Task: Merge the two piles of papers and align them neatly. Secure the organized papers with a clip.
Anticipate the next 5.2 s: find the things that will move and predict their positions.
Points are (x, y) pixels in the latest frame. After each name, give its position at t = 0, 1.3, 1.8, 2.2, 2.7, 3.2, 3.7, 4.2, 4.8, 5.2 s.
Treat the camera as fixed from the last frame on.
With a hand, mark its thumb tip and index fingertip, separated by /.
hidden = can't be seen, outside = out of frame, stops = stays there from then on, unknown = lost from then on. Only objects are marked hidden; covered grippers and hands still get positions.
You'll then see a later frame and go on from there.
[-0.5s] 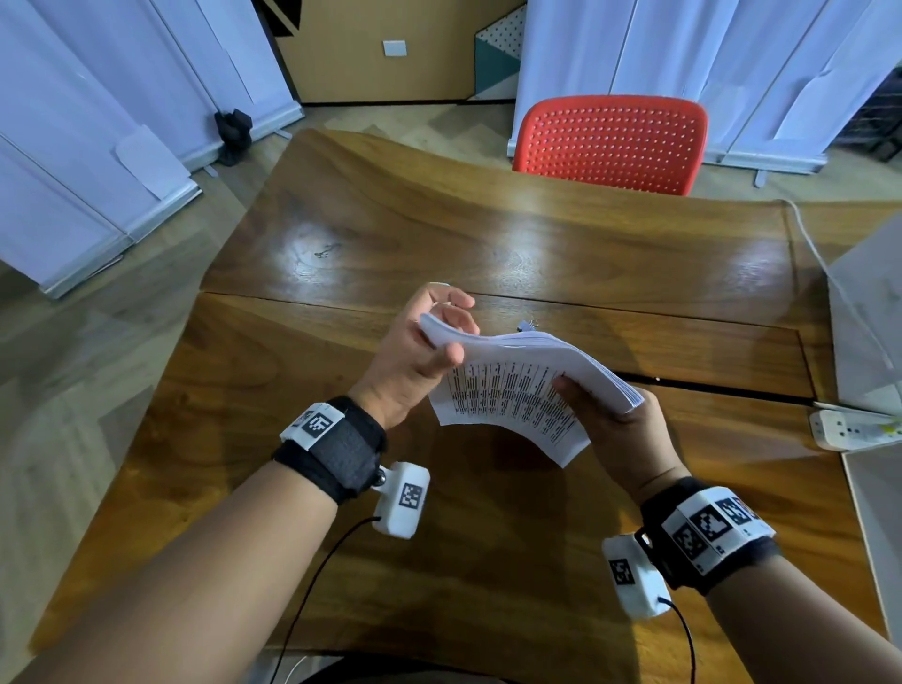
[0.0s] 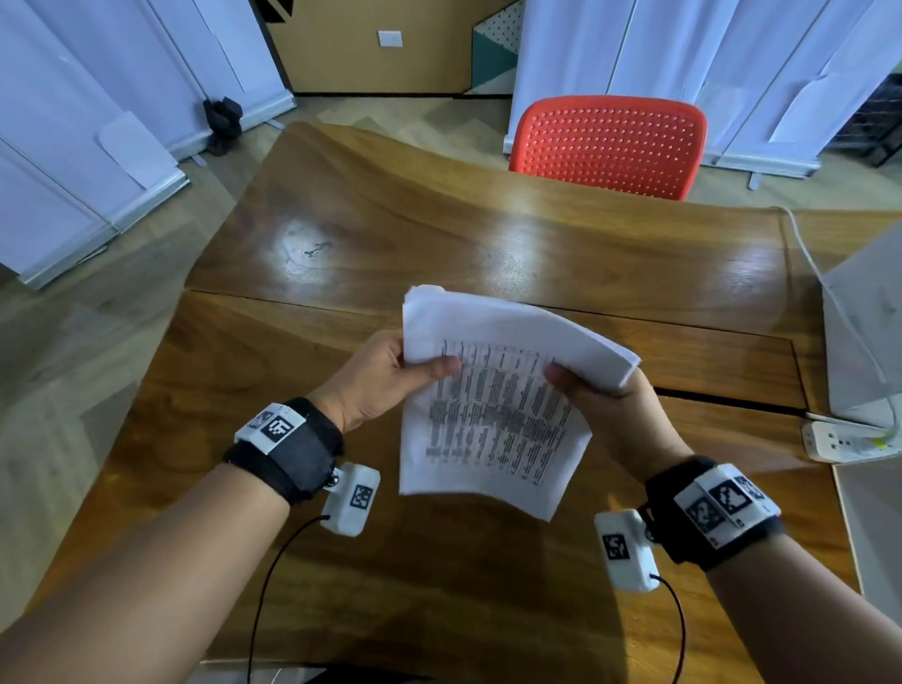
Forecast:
stack of printed white papers: (500, 402) (409, 386) (418, 351) (428, 364) (426, 426) (379, 455) (407, 511) (463, 560) (443, 632) (460, 577)
light blue binder clip: hidden (520, 334) (594, 275) (624, 279) (653, 354) hidden hidden (478, 547) (443, 594) (445, 571)
left hand: (456, 365)/(463, 355) (381, 385)/(385, 375) (371, 365)/(376, 360) (357, 392)/(347, 404) (310, 456)/(288, 461) (251, 462)/(220, 479) (312, 500)/(329, 470) (201, 452)/(251, 336) (500, 437)/(502, 420) (525, 471)/(519, 436)
right hand: (550, 371)/(550, 360) (522, 325)/(529, 328) (598, 292)/(611, 267) (607, 330)/(640, 276) (640, 377)/(683, 363) (665, 531)/(678, 420) (641, 435)/(670, 428) (554, 475)/(555, 453) (503, 550)/(493, 499) (520, 489)/(501, 458)

